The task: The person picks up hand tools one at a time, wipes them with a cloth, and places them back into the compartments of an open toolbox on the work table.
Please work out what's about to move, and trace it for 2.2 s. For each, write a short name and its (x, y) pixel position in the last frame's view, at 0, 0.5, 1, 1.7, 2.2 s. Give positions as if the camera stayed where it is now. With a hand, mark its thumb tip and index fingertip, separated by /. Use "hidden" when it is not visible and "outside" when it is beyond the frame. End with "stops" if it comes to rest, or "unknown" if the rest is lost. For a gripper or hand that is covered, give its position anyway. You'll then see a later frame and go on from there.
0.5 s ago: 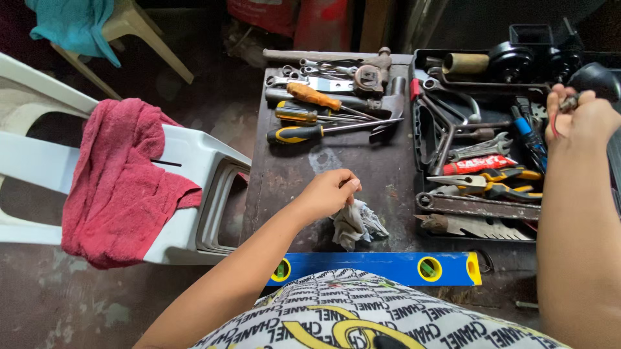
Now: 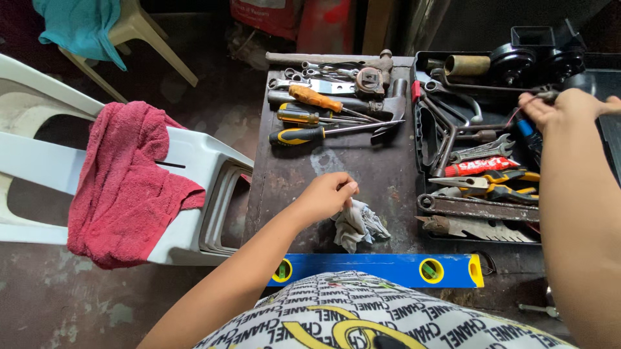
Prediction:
black rounded tool with metal stem and red wire: (574, 87) (565, 86) (572, 87) (561, 119) (561, 119)
dirty white cloth rag: (358, 225) (356, 226) (350, 224) (336, 225) (337, 193)
left hand: (355, 185)/(355, 193) (351, 186)/(353, 193) (331, 176)/(332, 182) (293, 170)/(292, 171) (313, 195)/(312, 182)
right hand: (608, 99)/(550, 100) (554, 93)/(561, 78) (560, 97)/(563, 79) (341, 233)/(323, 208) (342, 178)/(331, 167)

